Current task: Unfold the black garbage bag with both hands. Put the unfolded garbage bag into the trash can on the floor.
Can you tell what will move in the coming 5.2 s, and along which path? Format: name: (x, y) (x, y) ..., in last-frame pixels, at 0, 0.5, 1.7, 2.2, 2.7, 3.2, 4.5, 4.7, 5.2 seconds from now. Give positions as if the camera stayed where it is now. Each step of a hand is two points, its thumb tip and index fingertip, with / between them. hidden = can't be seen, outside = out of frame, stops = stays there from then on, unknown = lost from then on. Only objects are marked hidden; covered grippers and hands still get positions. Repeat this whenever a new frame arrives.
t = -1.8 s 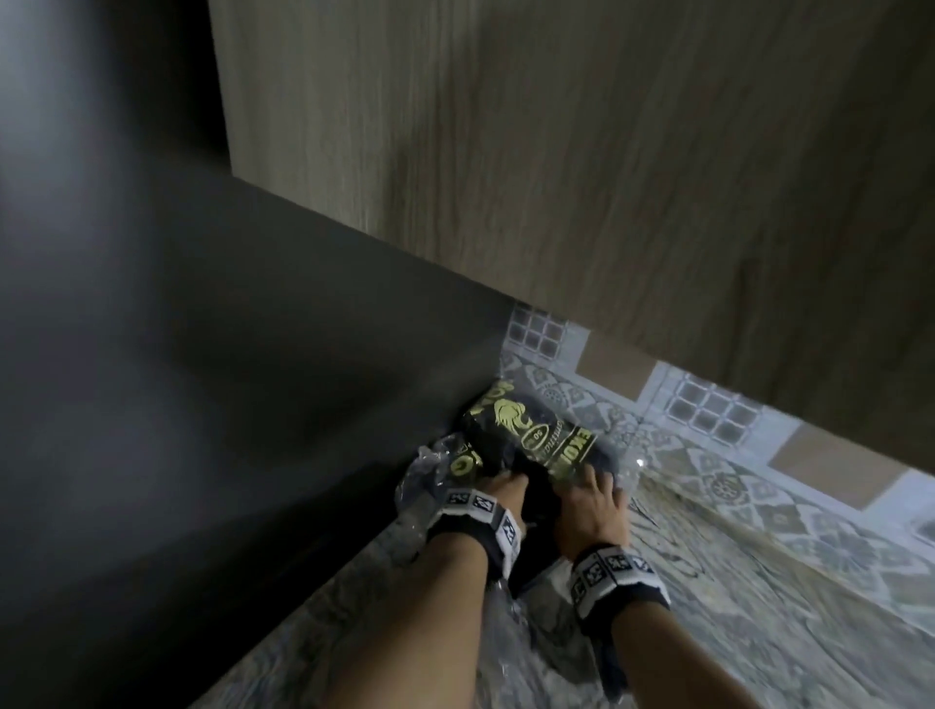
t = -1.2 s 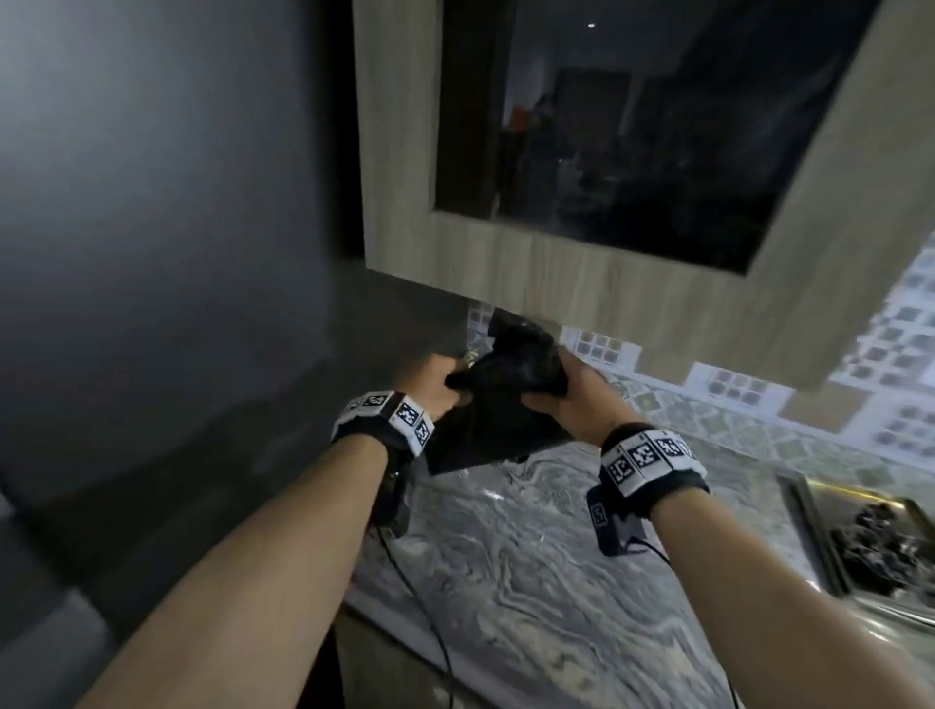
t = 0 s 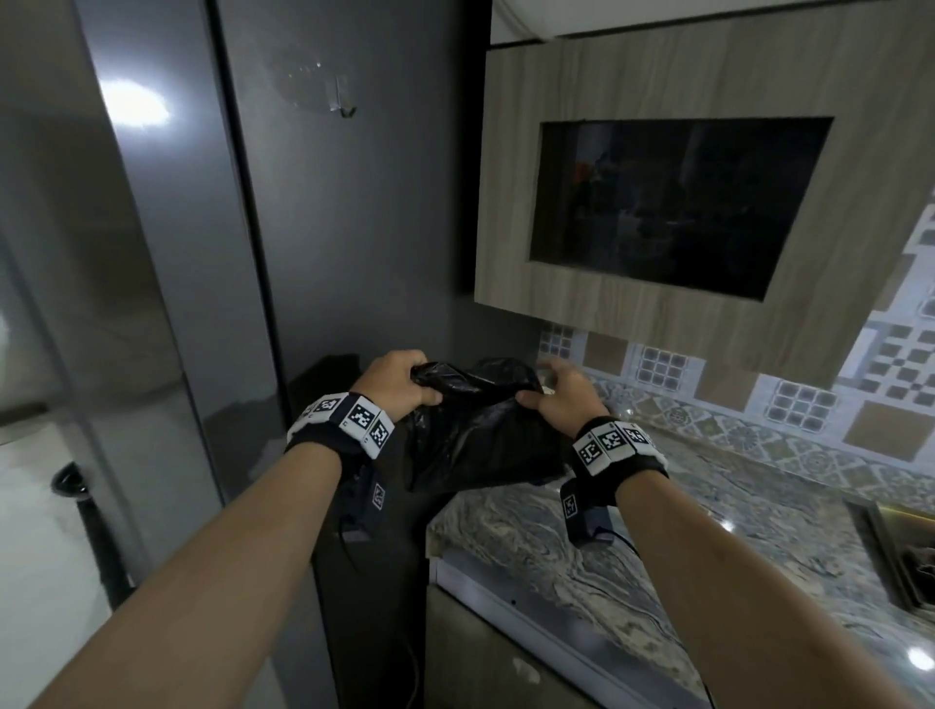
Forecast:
black garbage bag: (479, 424) (452, 437) (480, 455) (473, 469) (434, 525) (422, 638) outside outside outside
left hand: (441, 399)/(431, 389) (427, 356)/(426, 338) (443, 363)/(441, 403) (487, 402)/(467, 388) (423, 444)/(410, 418) (371, 601)/(362, 590) outside outside outside
right hand: (515, 394)/(529, 373) (478, 419)/(513, 356) (510, 388)/(499, 367) (494, 367)/(479, 381) (523, 445)/(523, 446) (518, 538)/(522, 539) outside outside outside

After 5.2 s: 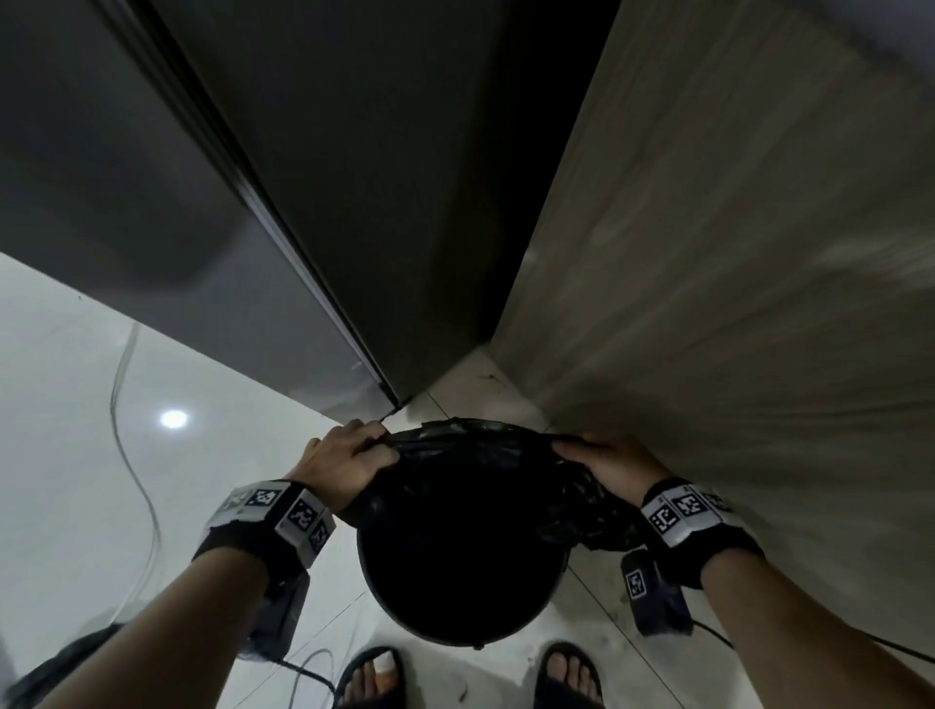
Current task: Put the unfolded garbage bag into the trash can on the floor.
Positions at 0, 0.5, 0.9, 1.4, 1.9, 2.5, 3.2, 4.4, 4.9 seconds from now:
black garbage bag: (470, 475) (469, 470) (463, 466) (459, 486) (465, 518) (463, 458) (479, 502) (466, 502) (470, 515)
round black trash can: (463, 548) (463, 548) (463, 548) (463, 548) (463, 548) (463, 548) (463, 548) (463, 548) (471, 527)
left hand: (395, 458)/(392, 463) (384, 446)/(376, 448) (387, 409)/(383, 437) (375, 455)/(372, 463) (382, 518)/(390, 500) (361, 539)/(355, 540) (402, 459)/(400, 445) (379, 654)/(392, 651) (396, 434)/(393, 468)
right hand: (555, 441)/(557, 458) (534, 424)/(532, 436) (540, 436)/(547, 435) (537, 445)/(537, 449) (549, 508)/(553, 506) (575, 515)/(592, 523) (550, 448)/(550, 447) (565, 581)/(562, 591) (561, 457)/(563, 451)

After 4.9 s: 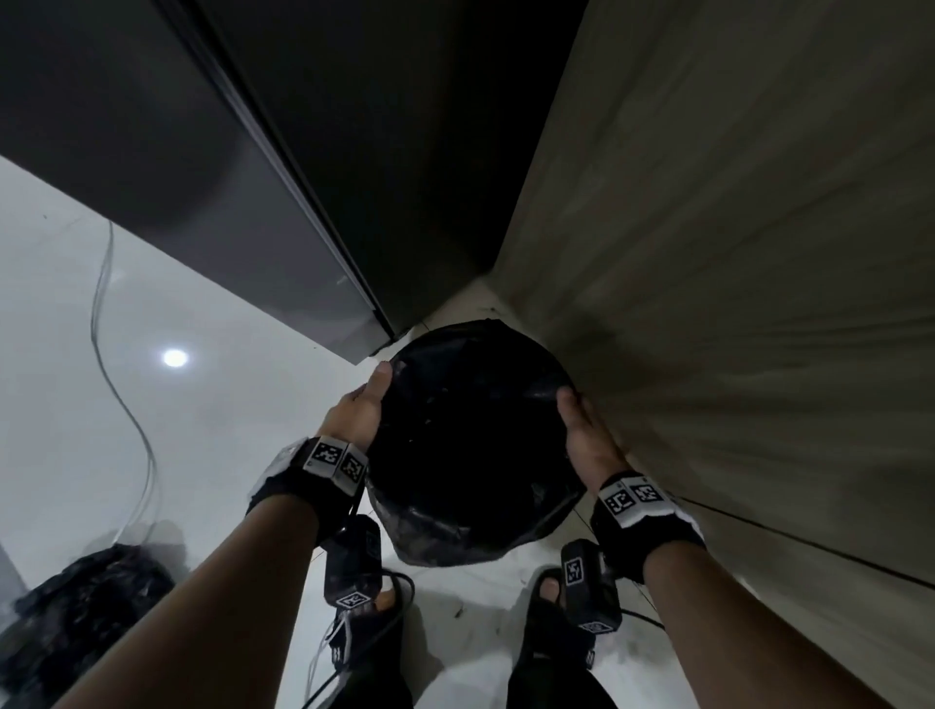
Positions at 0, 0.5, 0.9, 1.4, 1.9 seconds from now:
black garbage bag: (470, 443) (469, 446) (475, 442) (486, 432) (502, 352)
round black trash can: (473, 443) (467, 433) (468, 435) (491, 439) (511, 350)
left hand: (392, 358)/(390, 396) (429, 360)/(428, 332) (386, 412)/(375, 355) (388, 457)/(393, 386) (407, 363)/(394, 299)
right hand: (569, 385)/(570, 381) (515, 364)/(507, 333) (546, 405)/(565, 359) (586, 442)/(578, 375) (585, 349)/(587, 297)

